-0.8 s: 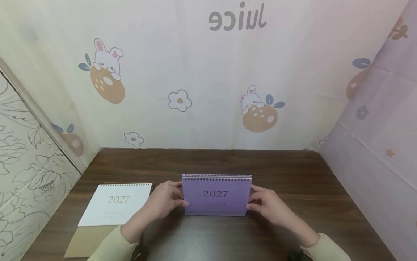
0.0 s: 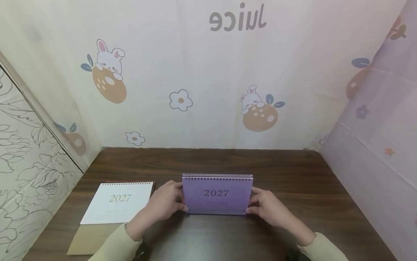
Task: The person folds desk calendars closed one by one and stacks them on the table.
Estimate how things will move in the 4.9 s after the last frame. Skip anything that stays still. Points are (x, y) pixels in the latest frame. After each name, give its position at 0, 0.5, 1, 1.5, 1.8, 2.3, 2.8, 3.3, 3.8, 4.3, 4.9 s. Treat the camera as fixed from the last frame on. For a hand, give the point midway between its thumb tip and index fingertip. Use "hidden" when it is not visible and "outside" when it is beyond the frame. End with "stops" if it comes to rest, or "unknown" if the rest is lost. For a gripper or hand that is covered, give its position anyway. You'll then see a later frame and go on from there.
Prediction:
purple 2027 desk calendar: (217, 196) (218, 190) (216, 187) (217, 194) (217, 200) (217, 204) stops
left hand: (191, 209) (191, 204) (190, 195) (193, 195) (194, 199) (197, 203) (195, 202) (207, 206) (216, 220) stops
right hand: (252, 210) (253, 207) (255, 200) (254, 198) (253, 203) (249, 210) (251, 205) (239, 215) (235, 224) (237, 226) (238, 228)

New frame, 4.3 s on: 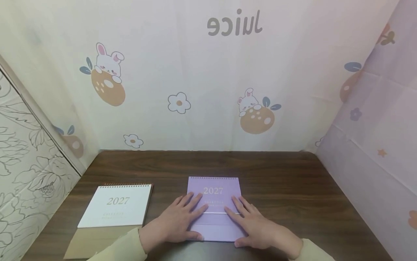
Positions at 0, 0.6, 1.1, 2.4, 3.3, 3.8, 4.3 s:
purple 2027 desk calendar: (214, 207) (214, 207) (214, 207) (214, 204) (188, 201) (155, 203) (129, 212)
left hand: (212, 223) (212, 223) (199, 208) (198, 196) (168, 194) (135, 195) (106, 203)
right hand: (236, 227) (236, 228) (239, 214) (249, 216) (225, 205) (191, 205) (166, 213)

